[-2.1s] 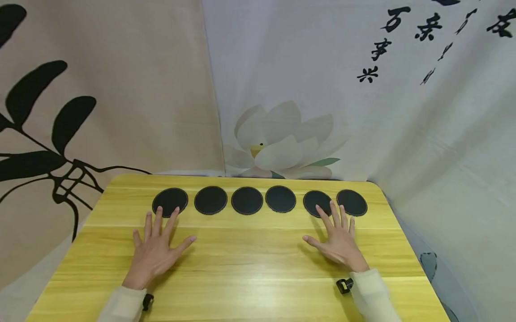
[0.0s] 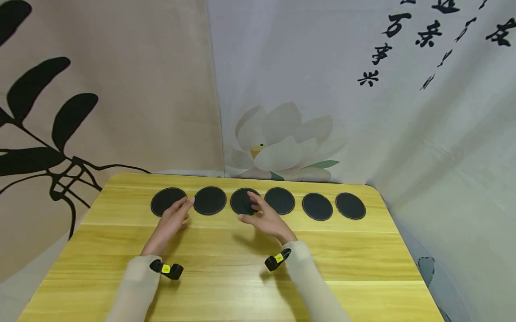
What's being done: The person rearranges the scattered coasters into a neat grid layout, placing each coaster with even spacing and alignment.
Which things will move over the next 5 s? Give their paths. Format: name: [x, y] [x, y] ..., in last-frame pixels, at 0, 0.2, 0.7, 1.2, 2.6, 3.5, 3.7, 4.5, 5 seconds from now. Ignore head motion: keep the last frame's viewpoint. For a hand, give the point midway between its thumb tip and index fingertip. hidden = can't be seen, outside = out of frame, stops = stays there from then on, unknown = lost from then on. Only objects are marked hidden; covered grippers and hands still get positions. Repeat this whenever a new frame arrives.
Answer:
round black coaster: [210, 200] [210, 200] [210, 200] [210, 200] [208, 202] [210, 211] [212, 214] [221, 231] [221, 240]
left hand: [185, 197] [185, 196] [187, 193] [189, 193] [191, 196] [192, 208] [193, 211] [202, 226] [203, 233]
right hand: [239, 203] [235, 200] [223, 195] [215, 193] [214, 194] [219, 204] [221, 207] [231, 224] [233, 235]

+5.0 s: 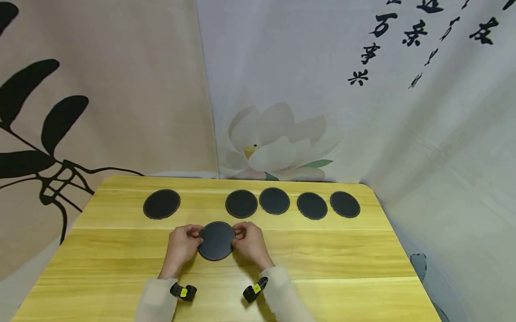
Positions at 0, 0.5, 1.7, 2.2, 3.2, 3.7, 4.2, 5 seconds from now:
left hand: [197, 234] [197, 236] [204, 216] [215, 206] [225, 201] [224, 200] [223, 200] [225, 204]
right hand: [228, 236] [228, 239] [243, 211] [249, 202] [245, 202] [245, 201] [247, 199] [252, 205]

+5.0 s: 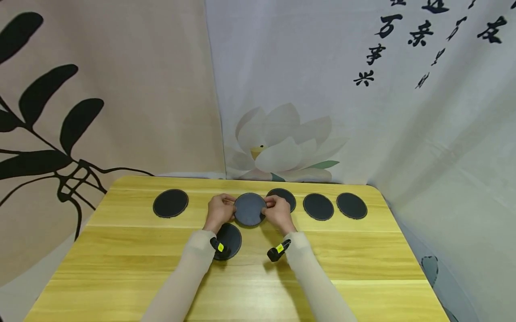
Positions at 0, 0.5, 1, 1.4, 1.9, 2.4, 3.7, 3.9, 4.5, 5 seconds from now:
round black coaster: [250, 209] [252, 217] [255, 228] [259, 235] [260, 242] stops
left hand: [232, 204] [235, 212] [237, 222] [240, 230] [242, 234] [241, 236] [254, 208] [256, 204] [263, 197] [261, 197]
right hand: [258, 205] [261, 213] [264, 222] [267, 229] [269, 237] [270, 239] [285, 206] [287, 202] [285, 197] [285, 197]

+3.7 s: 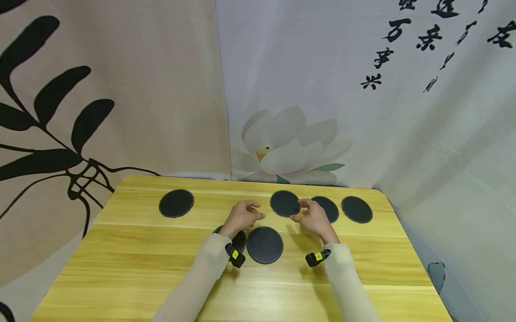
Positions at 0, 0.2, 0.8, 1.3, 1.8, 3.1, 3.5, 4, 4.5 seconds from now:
round black coaster: [285, 204] [285, 204] [285, 204] [285, 203] [284, 203] [284, 206] [286, 208] [288, 215] [290, 221]
left hand: [259, 210] [261, 205] [268, 199] [266, 199] [268, 200] [266, 200] [267, 203] [268, 210] [270, 216]
right hand: [290, 208] [291, 204] [290, 199] [290, 199] [288, 199] [291, 202] [293, 204] [296, 211] [299, 216]

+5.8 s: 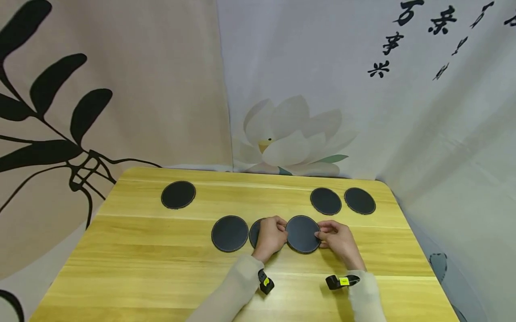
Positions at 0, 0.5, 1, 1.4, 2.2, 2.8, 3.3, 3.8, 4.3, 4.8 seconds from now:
left hand: [282, 228] [283, 230] [283, 231] [285, 228] [296, 210] [304, 201] [306, 198] [308, 200] [308, 202] [304, 198]
right hand: [312, 229] [313, 231] [313, 233] [312, 229] [329, 211] [335, 202] [334, 198] [330, 200] stops

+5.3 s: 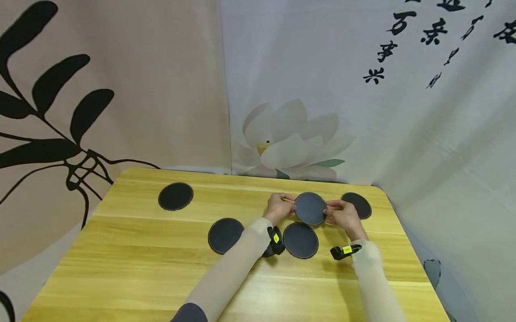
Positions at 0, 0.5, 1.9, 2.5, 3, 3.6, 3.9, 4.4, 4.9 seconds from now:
round black coaster: [310, 208] [300, 211] [264, 230] [245, 245] [231, 258] [220, 271] [218, 274] stops
left hand: [292, 203] [281, 204] [243, 223] [222, 238] [209, 251] [197, 263] [196, 265] [197, 265] [199, 261]
right hand: [320, 206] [310, 210] [275, 225] [256, 239] [244, 252] [234, 265] [234, 269] [233, 270] [234, 265]

